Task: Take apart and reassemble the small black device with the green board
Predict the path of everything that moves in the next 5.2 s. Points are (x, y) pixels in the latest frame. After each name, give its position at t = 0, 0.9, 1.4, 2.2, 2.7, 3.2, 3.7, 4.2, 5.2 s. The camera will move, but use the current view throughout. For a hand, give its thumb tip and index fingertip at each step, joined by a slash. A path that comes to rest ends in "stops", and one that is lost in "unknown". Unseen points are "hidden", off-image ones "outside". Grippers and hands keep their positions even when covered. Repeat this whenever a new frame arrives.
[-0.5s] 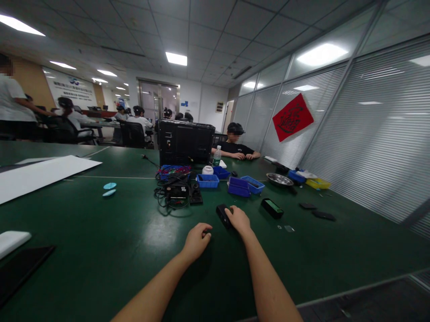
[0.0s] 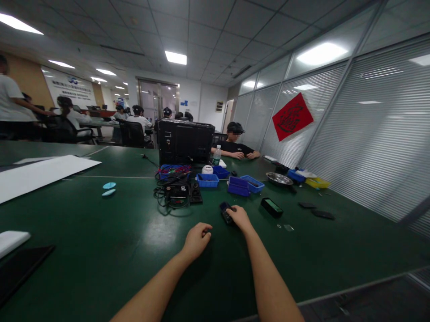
black plastic device case: (226, 213) (219, 216) (200, 220) (190, 219) (167, 220) (137, 219) (137, 218) (104, 221) (153, 224)
left hand: (208, 234)/(212, 229) (206, 230)/(205, 218) (205, 227)/(195, 212) (191, 230)/(183, 212) (169, 229)/(159, 213) (142, 226)/(129, 215) (142, 222)/(124, 210) (114, 218)/(81, 219) (155, 222)/(148, 215)
right hand: (227, 209)/(230, 208) (220, 210)/(220, 217) (203, 217)/(202, 221) (209, 216)/(206, 217) stops

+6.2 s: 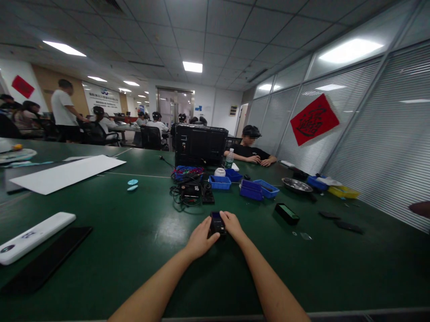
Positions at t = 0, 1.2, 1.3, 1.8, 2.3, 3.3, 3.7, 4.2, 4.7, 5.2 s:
black plastic device case: (217, 224) (252, 201) (244, 204) (222, 218) (223, 223) (223, 223) (223, 224) (225, 224) (225, 230) (228, 230)
green circuit board with display: hidden (244, 219) (244, 219) (244, 219) (242, 211) (244, 214) (246, 216) (242, 214) (227, 217) (237, 215)
left hand: (216, 233)/(212, 217) (217, 240)/(220, 232) (217, 240)/(219, 229) (222, 232)/(222, 226) (224, 238)/(226, 231) (220, 238)/(225, 229) (220, 239)/(224, 229) (223, 243)/(229, 227) (221, 239)/(216, 212) (221, 238)/(219, 221)
right hand: (221, 213)/(219, 220) (248, 202)/(256, 196) (245, 201)/(246, 197) (227, 213)/(227, 217) (239, 212)/(240, 207) (241, 215)/(245, 211) (249, 212)/(248, 216) (240, 215)/(245, 213) (228, 222)/(225, 214) (238, 219)/(240, 212)

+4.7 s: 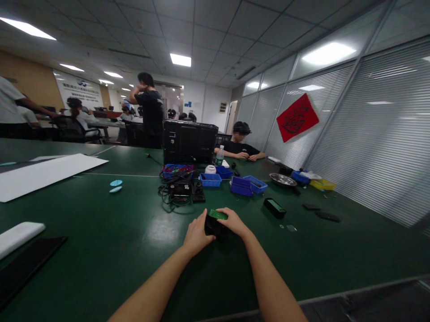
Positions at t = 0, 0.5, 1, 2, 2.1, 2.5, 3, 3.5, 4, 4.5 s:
black plastic device case: (216, 228) (219, 227) (219, 227) (217, 228) (217, 228) (216, 227) (204, 218) (199, 220) (184, 218) (168, 219)
green circuit board with display: (218, 216) (228, 213) (221, 210) (217, 221) (217, 221) (216, 222) (205, 214) (199, 216) (184, 216) hidden
left hand: (212, 237)/(206, 210) (212, 236)/(210, 220) (213, 235)/(209, 221) (213, 236)/(209, 222) (213, 236)/(209, 222) (211, 233)/(208, 218) (199, 218)/(197, 209) (198, 219)/(197, 211) (187, 220)/(183, 211) (165, 217)/(164, 211)
right hand: (219, 220)/(216, 211) (229, 216)/(230, 208) (225, 214)/(222, 205) (220, 228)/(216, 218) (220, 229)/(215, 218) (220, 233)/(215, 217) (205, 223)/(209, 210) (199, 225)/(202, 211) (188, 240)/(188, 216) (202, 227)/(202, 208)

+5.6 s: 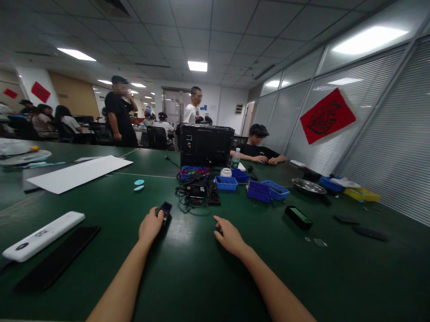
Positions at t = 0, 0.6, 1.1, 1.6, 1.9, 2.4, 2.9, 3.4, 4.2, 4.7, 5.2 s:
black plastic device case: (163, 216) (160, 214) (140, 211) (125, 209) (128, 210) (149, 210) (173, 218) (205, 224) (229, 218) (247, 216) (251, 214)
left hand: (161, 210)/(157, 209) (165, 212)/(154, 206) (143, 213)/(134, 208) (133, 208)/(117, 207) (134, 208)/(121, 209) (151, 211)/(143, 209) (175, 219)/(169, 214) (208, 234)/(200, 216) (208, 240)/(211, 220) stops
right hand: (217, 232)/(214, 217) (217, 233)/(213, 220) (217, 233)/(213, 221) (217, 232)/(213, 222) (217, 233)/(213, 223) (212, 226)/(212, 233) (221, 229)/(215, 234) (219, 223)/(214, 220) (229, 225)/(233, 210) (246, 222)/(254, 211) (250, 218)/(258, 217)

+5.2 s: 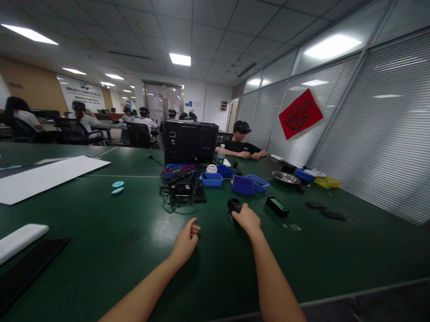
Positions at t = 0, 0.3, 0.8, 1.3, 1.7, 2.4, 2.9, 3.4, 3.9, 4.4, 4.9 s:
black plastic device case: (235, 207) (244, 195) (211, 218) (209, 218) (209, 218) (209, 219) (209, 219) (209, 220) (211, 222) (213, 224) (211, 225)
green circuit board with display: hidden (234, 213) (234, 213) (231, 211) (233, 212) (224, 211) (222, 213) (226, 212) (226, 213) (226, 205) (213, 213)
left hand: (194, 236)/(197, 220) (195, 235)/(198, 220) (208, 234)/(207, 218) (209, 232)/(212, 225) (209, 232)/(211, 226) (208, 234)/(211, 226) (208, 234)/(211, 227) (209, 235)/(212, 228) (212, 241)/(219, 230) (204, 229)/(205, 217) (205, 229)/(198, 210)
right hand: (235, 211)/(242, 210) (241, 198)/(243, 198) (216, 213)/(213, 216) (235, 206)/(231, 209) (234, 208)/(238, 211) (223, 216)/(228, 210) (222, 216)/(227, 214) (227, 215)/(231, 210) (227, 217)/(230, 213) (227, 207)/(229, 204) (215, 217)/(217, 212)

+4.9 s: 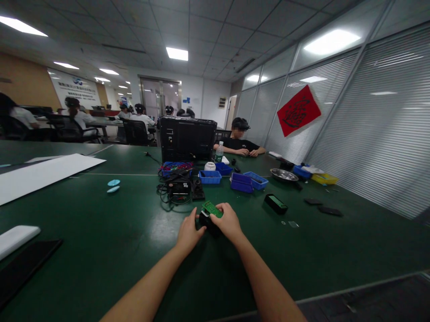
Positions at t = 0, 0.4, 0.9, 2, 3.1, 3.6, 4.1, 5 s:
black plastic device case: (210, 224) (210, 227) (214, 230) (211, 228) (211, 228) (217, 213) (208, 216) (203, 216)
green circuit board with display: (212, 211) (210, 215) (214, 214) (212, 221) (211, 223) (217, 211) (208, 215) hidden
left hand: (203, 228)/(196, 208) (205, 231)/(198, 208) (207, 237)/(206, 212) (205, 235)/(203, 217) (205, 235)/(204, 218) (199, 225)/(198, 212) stops
right hand: (214, 215)/(216, 210) (212, 221)/(212, 214) (218, 218)/(216, 213) (217, 226)/(212, 216) (215, 231)/(210, 218) (217, 217)/(222, 212) (209, 222)/(214, 213) (210, 221)/(206, 207)

